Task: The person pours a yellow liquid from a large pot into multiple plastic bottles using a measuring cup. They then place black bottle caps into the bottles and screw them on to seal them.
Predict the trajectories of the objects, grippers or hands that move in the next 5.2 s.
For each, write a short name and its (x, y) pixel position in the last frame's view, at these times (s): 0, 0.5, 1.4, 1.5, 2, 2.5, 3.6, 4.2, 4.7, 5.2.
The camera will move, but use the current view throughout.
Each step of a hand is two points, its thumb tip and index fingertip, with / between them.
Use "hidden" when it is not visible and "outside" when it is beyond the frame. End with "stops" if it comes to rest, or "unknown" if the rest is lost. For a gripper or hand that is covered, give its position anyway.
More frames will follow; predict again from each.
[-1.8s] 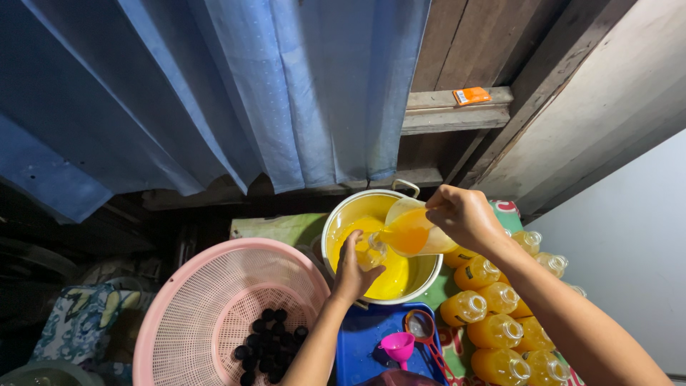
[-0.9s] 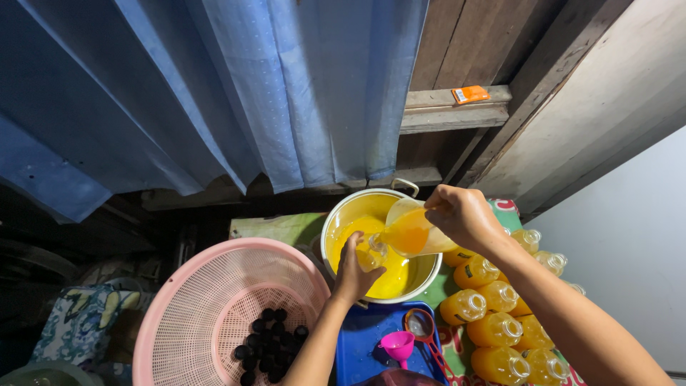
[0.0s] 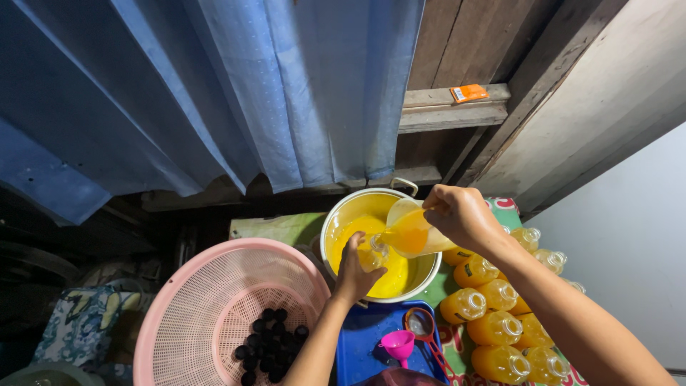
right hand: (430, 216)/(428, 205) (430, 215)/(427, 204) (429, 216)/(426, 205) (429, 216)/(425, 205) (428, 216)/(424, 205) (427, 217)/(423, 207) (423, 217)/(418, 210) (421, 218)/(418, 212) (414, 217)/(414, 214) (411, 217)/(408, 215)

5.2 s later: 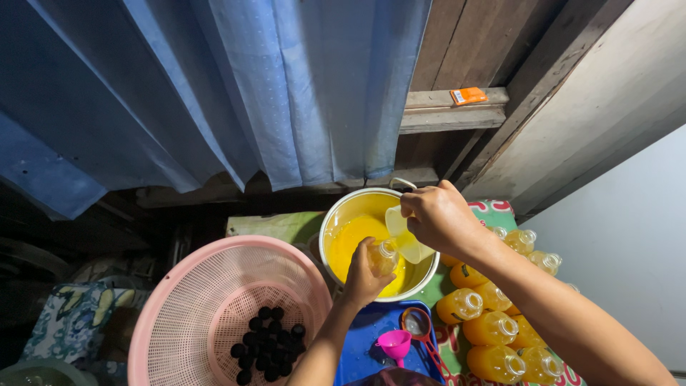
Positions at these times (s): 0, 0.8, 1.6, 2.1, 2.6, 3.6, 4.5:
translucent plastic measuring cup: (408, 233) (420, 218) (408, 236) (405, 243) (403, 250) (433, 212) (423, 210)
clear plastic bottle: (383, 256) (383, 257) (355, 246) (409, 258) (393, 311) (455, 274) (449, 277)
left hand: (394, 275)/(374, 239) (393, 275)/(372, 238) (381, 261)/(353, 222) (448, 279)/(426, 227) (421, 330)/(402, 280) (470, 286)/(464, 253) (462, 287)/(455, 250)
right hand: (412, 217)/(410, 215) (394, 225)/(389, 223) (426, 234)/(432, 229) (403, 275)/(409, 264) (424, 256)/(427, 249) (462, 215)/(463, 207) (450, 211)/(450, 204)

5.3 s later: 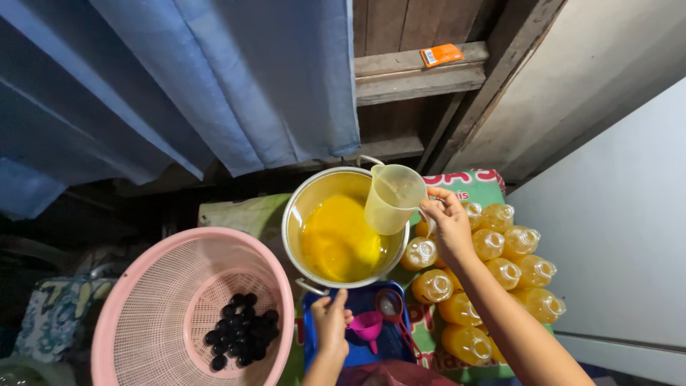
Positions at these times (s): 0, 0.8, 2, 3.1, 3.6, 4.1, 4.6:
translucent plastic measuring cup: (394, 198) (369, 201) (332, 247) (354, 207) (352, 219) (353, 233) (379, 243)
large metal pot with two handles: (345, 227) (344, 217) (324, 215) (349, 218) stops
left hand: (342, 291)/(333, 296) (304, 229)/(304, 222) (321, 199)/(321, 197) (309, 257)/(299, 246) (361, 249)/(357, 251) (332, 253)/(334, 251) (353, 243)/(353, 244)
right hand: (425, 204)/(427, 189) (393, 207)/(394, 195) (335, 245)/(332, 245) (376, 226)/(378, 215) (362, 251)/(365, 244) (372, 267)/(373, 261) (450, 275)/(463, 259)

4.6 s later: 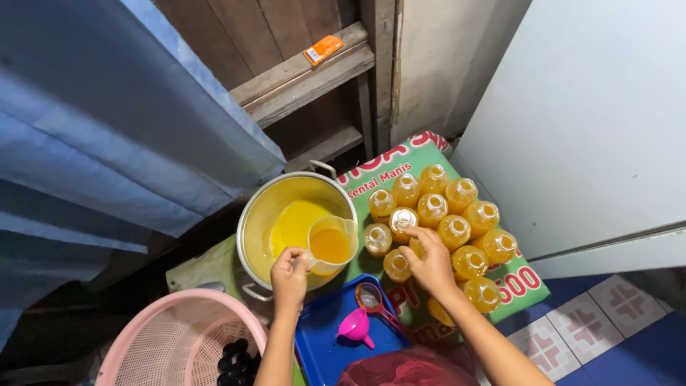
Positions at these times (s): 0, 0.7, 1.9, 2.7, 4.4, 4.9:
translucent plastic measuring cup: (331, 244) (344, 240) (352, 239) (353, 237) stops
left hand: (306, 254)/(307, 254) (317, 242)/(317, 242) (330, 233)/(330, 233) (335, 228)/(335, 227) (339, 225)/(338, 226) (341, 225)/(339, 226)
right hand: (401, 250)/(408, 231) (406, 253)/(413, 235) (407, 256)/(411, 242) stops

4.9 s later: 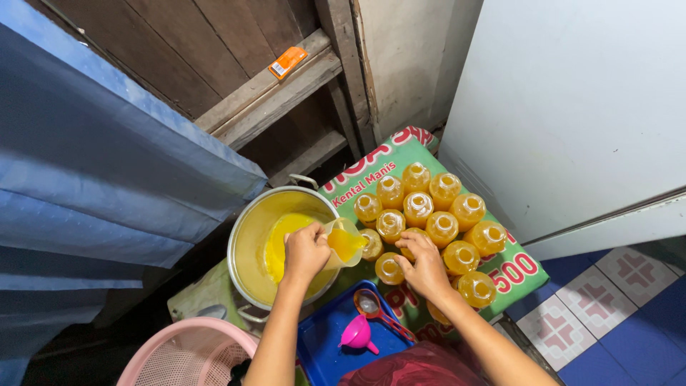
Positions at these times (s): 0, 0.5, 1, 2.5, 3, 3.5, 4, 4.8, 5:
translucent plastic measuring cup: (342, 243) (342, 243) (342, 243) (299, 229) (299, 231) (305, 236) (301, 217) (331, 265) (352, 308)
large metal pot with two handles: (285, 248) (285, 248) (285, 248) (285, 248) (285, 248) (285, 248) (285, 238) (202, 275) (166, 307)
left hand: (326, 235)/(324, 236) (326, 236)/(325, 237) (326, 236)/(325, 237) (293, 233)/(297, 245) (300, 242)/(303, 248) (303, 300)/(295, 309) (251, 284)/(248, 283) (155, 323)/(161, 322) (112, 357)/(132, 363)
right hand: (397, 259)/(400, 244) (397, 259)/(399, 245) (398, 259)/(399, 245) (363, 281)/(360, 269) (343, 288)/(341, 277) (303, 250)/(311, 252) (317, 227)/(317, 230) (361, 272)/(366, 282) (383, 312)/(386, 323)

